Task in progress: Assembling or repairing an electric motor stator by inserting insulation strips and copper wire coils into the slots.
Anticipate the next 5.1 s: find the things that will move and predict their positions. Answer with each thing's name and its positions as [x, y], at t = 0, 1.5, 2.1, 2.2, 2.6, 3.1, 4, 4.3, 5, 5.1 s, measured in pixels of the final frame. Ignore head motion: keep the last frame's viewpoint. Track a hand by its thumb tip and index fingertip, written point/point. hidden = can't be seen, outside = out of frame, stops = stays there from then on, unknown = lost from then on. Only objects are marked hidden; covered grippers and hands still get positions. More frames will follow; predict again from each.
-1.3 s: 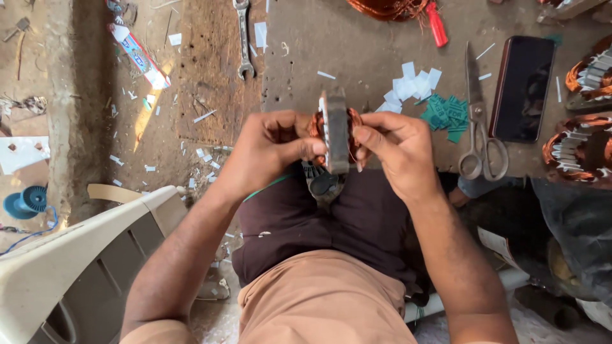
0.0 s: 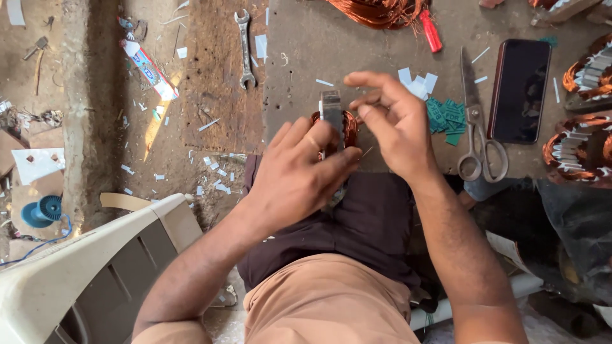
steel stator with copper windings: [332, 119] [308, 109] [318, 134] [316, 134] [309, 141] stops
copper wire coil loop: hidden hidden hidden hidden hidden hidden [392, 212] [380, 229] [360, 237] [377, 238]
left hand: [352, 174]/[355, 149] [308, 112]/[280, 100] [314, 143]/[284, 116] [316, 145]/[285, 115] [217, 127]/[211, 94] [240, 104]/[232, 94] [346, 185]/[376, 193] [355, 228]/[357, 242] [278, 231]/[282, 242] [280, 228]/[283, 243]
right hand: [356, 107]/[350, 83] [370, 138]/[373, 134] [375, 120]/[378, 116] [389, 80]/[390, 77] outside outside [432, 190]/[411, 173] [400, 229]/[391, 211] [464, 271]/[444, 260] [478, 246]/[454, 255]

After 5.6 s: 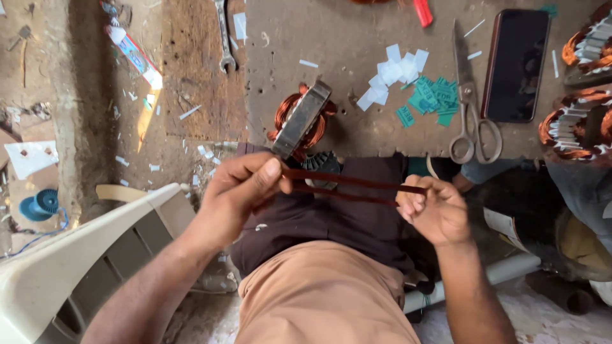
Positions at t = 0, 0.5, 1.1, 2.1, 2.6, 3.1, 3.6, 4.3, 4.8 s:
copper wire coil loop: [349, 188] [337, 191] [344, 174] [380, 174] [338, 129] [332, 133] [326, 137] stops
left hand: [275, 165]/[281, 193] [296, 163]/[303, 190] [323, 188]/[329, 188] [266, 106]/[272, 106] [282, 112]/[288, 114] [284, 119]/[289, 117] [276, 119]/[289, 101] [282, 111]/[295, 105] [283, 109]/[295, 104]
right hand: [436, 194]/[422, 201] [356, 210]/[356, 193] [343, 212]/[346, 196] [362, 183]/[368, 178] [319, 149]/[323, 137] [318, 147]/[320, 136] [333, 137]/[334, 127] [332, 133]/[331, 122] [333, 132]/[332, 122]

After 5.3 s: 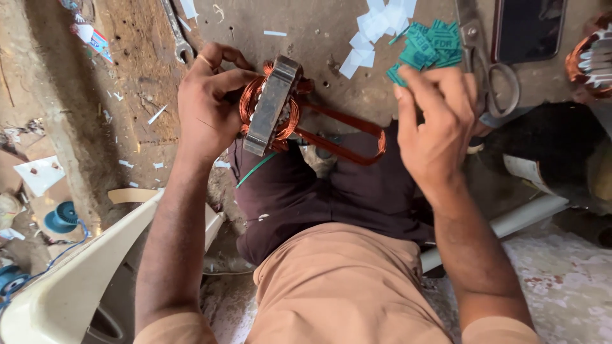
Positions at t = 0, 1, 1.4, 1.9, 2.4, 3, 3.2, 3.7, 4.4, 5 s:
copper wire coil loop: [327, 129] [316, 123] [316, 123] [312, 110] [308, 110] [329, 121] [323, 118] stops
green insulation paper piece: [396, 75] [331, 190] [327, 161] hidden hidden hidden hidden hidden hidden hidden
green insulation paper piece: hidden [413, 52] [413, 52] [413, 52] [413, 52] [413, 52] [414, 47] [331, 179] [314, 129] [318, 139]
left hand: [262, 90]/[262, 73] [324, 199]/[324, 181] [225, 186]/[233, 190] [243, 88]/[253, 72] [254, 84]/[256, 71] [248, 79]/[252, 67] [236, 77]/[241, 71] [321, 185]/[321, 167] [175, 130]/[183, 127] [251, 117]/[257, 102]
right hand: [394, 92]/[396, 77] [337, 197]/[339, 175] [332, 169]/[338, 154] [307, 112]/[310, 97] [308, 106]/[306, 91] [403, 73]/[407, 61] [419, 64]/[430, 48] [341, 185]/[344, 170] [316, 137]/[320, 122] [298, 128]/[304, 117]

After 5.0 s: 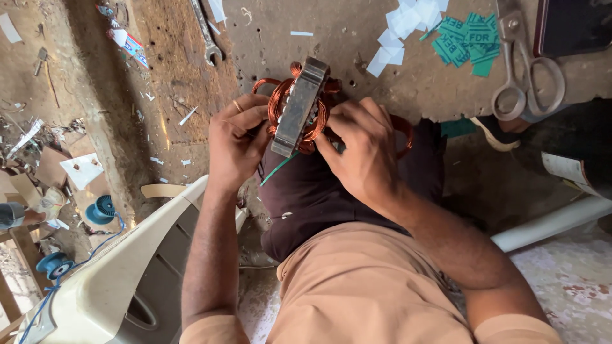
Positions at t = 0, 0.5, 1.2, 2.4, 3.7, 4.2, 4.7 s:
steel stator with copper windings: [299, 106] [300, 107] [303, 111] [313, 92] stops
copper wire coil loop: [394, 129] [394, 129] [358, 135] [333, 92] hidden [385, 86] [372, 122]
left hand: [272, 123]/[279, 108] [276, 121]/[280, 108] [269, 91]/[266, 72] [465, 156]/[458, 141] [468, 61]/[452, 54] [438, 22]/[425, 3] outside/[268, 13]
right hand: [319, 135]/[326, 124] [322, 142]/[322, 133] [405, 150]/[399, 146] [456, 173]/[459, 160] [409, 133]/[396, 126] [392, 96]/[378, 85] [339, 144]/[339, 136]

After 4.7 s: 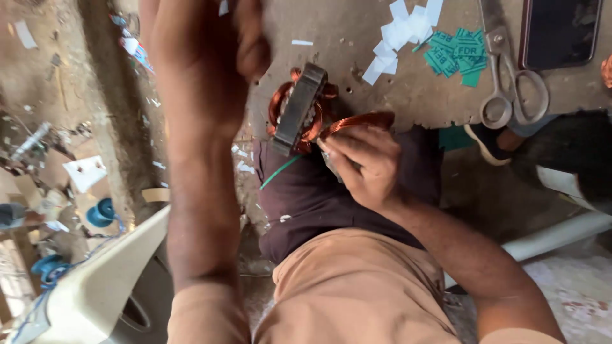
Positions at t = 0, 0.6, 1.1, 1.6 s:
copper wire coil loop: [359, 122] [348, 114] [340, 111] [338, 107]
left hand: outside/[256, 18] [289, 132]/[295, 124] [286, 122]/[297, 111] [271, 122]/[295, 104]
right hand: [328, 144]/[327, 135] [320, 141]/[321, 138] [318, 141]/[321, 136] [314, 141]/[315, 131]

